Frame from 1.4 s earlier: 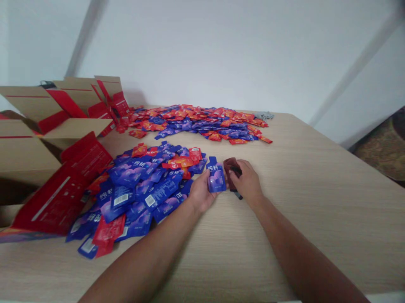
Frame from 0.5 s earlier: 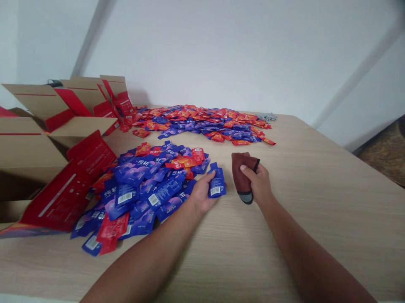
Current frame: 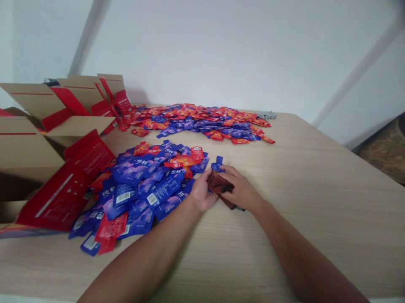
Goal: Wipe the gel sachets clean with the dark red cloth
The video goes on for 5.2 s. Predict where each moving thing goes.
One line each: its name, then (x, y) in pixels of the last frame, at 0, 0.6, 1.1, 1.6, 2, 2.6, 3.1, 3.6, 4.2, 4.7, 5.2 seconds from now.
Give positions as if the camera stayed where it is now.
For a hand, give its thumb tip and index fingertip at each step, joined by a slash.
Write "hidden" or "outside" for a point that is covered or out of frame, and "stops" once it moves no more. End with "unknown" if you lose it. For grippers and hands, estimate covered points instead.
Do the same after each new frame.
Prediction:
dark red cloth: (223, 189) (234, 176) (226, 181) (235, 171) (237, 173) (228, 177) (248, 168) (230, 178) (230, 176) (228, 176) (235, 178)
blue gel sachet: (216, 169) (221, 184) (221, 194) (224, 190) (222, 185) (221, 191) (225, 186) (223, 192) (226, 194) (223, 193) (222, 183)
left hand: (213, 169)/(219, 171) (229, 180)/(229, 173) (230, 193)/(231, 174) (230, 197)/(235, 177) (226, 191)/(228, 176) (226, 194)/(230, 176) (228, 193)/(232, 177) (228, 194)/(233, 175) (230, 197)/(235, 179) (229, 195)/(232, 178) (225, 189)/(228, 171)
right hand: (224, 191)/(215, 176) (234, 169)/(234, 162) (227, 181)/(222, 171) (236, 171)/(235, 160) (238, 168)/(239, 159) (230, 178)/(228, 165) (249, 160)/(249, 158) (231, 174)/(231, 169) (232, 173)/(234, 169) (230, 175)/(231, 170) (234, 171)/(236, 162)

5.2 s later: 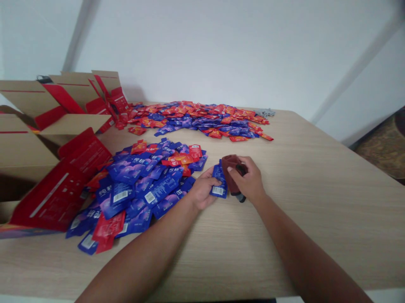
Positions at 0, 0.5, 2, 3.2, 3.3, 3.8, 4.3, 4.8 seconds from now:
dark red cloth: (233, 175) (227, 182) (229, 201) (228, 192) (227, 199) (227, 193) (227, 188) (227, 187)
blue gel sachet: (220, 181) (219, 183) (214, 172) (213, 174) (214, 173) (215, 173) (214, 178) (214, 178)
left hand: (223, 186)/(226, 168) (223, 187)/(226, 168) (212, 167)/(216, 169) (212, 168)/(216, 168) (212, 168)/(216, 168) (214, 169)/(217, 169) stops
right hand: (232, 168)/(233, 159) (226, 176)/(220, 170) (220, 194)/(212, 191) (220, 185)/(217, 179) (219, 192)/(215, 188) (221, 186)/(218, 182) (221, 181)/(220, 177) (221, 178)/(221, 175)

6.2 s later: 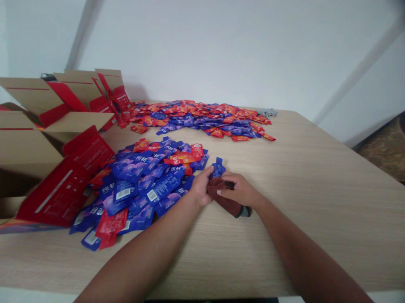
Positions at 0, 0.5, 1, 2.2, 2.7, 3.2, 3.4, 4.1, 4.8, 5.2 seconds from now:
dark red cloth: (227, 199) (228, 185) (227, 190) (228, 184) (226, 197) (225, 191) (228, 185) (227, 200) (228, 185) (226, 200)
blue gel sachet: (218, 171) (216, 178) (216, 173) (216, 179) (218, 170) (217, 171) (215, 178) (219, 171) (215, 179) (219, 171)
left hand: (215, 168)/(218, 171) (216, 167)/(223, 166) (215, 167)/(222, 169) (217, 167)/(224, 165) (214, 167)/(219, 170) (215, 167)/(221, 169) (216, 167)/(224, 166) (215, 167)/(222, 171) (216, 167)/(224, 166) (215, 167)/(221, 171)
right hand: (219, 192)/(217, 190) (224, 175)/(223, 173) (221, 181)/(222, 180) (224, 173)/(225, 173) (219, 189)/(216, 184) (220, 181)/(221, 181) (224, 174)/(224, 173) (218, 193)/(218, 192) (224, 174)/(225, 172) (218, 192)/(218, 190)

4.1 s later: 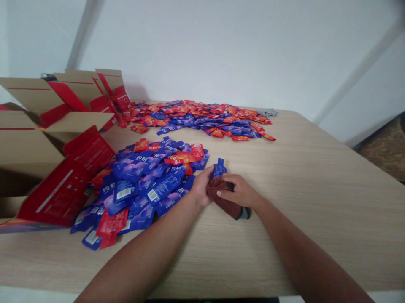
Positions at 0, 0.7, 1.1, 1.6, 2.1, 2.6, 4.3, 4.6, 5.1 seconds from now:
dark red cloth: (227, 199) (228, 184) (227, 199) (228, 184) (226, 199) (237, 184) (234, 179) (234, 178) (244, 177)
blue gel sachet: (219, 171) (216, 178) (219, 171) (216, 178) (218, 170) (203, 162) hidden hidden hidden
red-orange gel sachet: hidden hidden hidden hidden hidden (220, 131) (217, 132) (218, 144) (221, 178)
left hand: (216, 167)/(222, 171) (217, 166)/(224, 165) (216, 167)/(222, 171) (217, 166)/(224, 166) (216, 168)/(219, 170) (206, 160)/(206, 153) (220, 134)/(213, 134) unknown
right hand: (218, 193)/(219, 191) (225, 174)/(225, 172) (218, 191)/(218, 190) (224, 174)/(225, 173) (218, 192)/(217, 188) (229, 176)/(224, 172) (229, 166)/(224, 167) (229, 166)/(224, 165) (239, 164)/(234, 161)

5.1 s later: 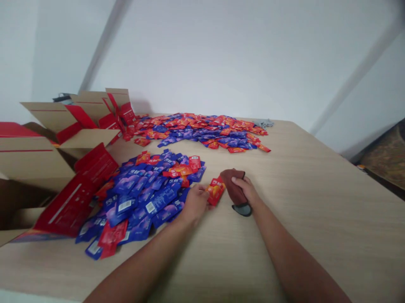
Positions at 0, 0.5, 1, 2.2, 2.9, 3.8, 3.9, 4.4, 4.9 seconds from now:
dark red cloth: (235, 190) (212, 206) (223, 194) (224, 190) (218, 194) (221, 194) (214, 199) (222, 193) (223, 192)
red-orange gel sachet: (215, 191) (212, 199) (214, 204) (215, 199) stops
left hand: (211, 190)/(208, 189) (210, 206)/(209, 203) (210, 206)/(211, 200) (209, 207)/(207, 193) stops
right hand: (230, 178)/(227, 174) (215, 207)/(211, 198) (222, 191)/(219, 188) (225, 188)/(219, 183) (220, 193)/(215, 192) (222, 193)/(212, 188) (219, 200)/(207, 196) (224, 192)/(214, 188) (224, 189)/(216, 185)

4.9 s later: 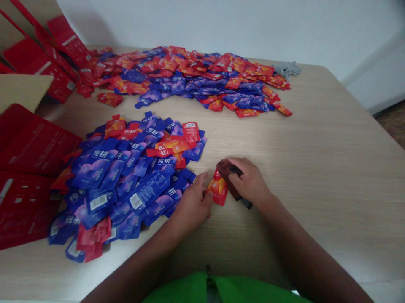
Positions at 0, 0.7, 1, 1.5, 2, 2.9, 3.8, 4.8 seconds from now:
dark red cloth: (231, 178) (230, 178) (225, 185) (229, 180) (223, 184) (223, 183) (228, 179) (223, 182)
right hand: (232, 173)/(222, 168) (231, 175)/(220, 170) (228, 183)/(216, 181) (231, 177)/(219, 171) (226, 186)/(214, 179) (227, 184)/(216, 171) (228, 174)/(221, 164) (225, 182)/(214, 173)

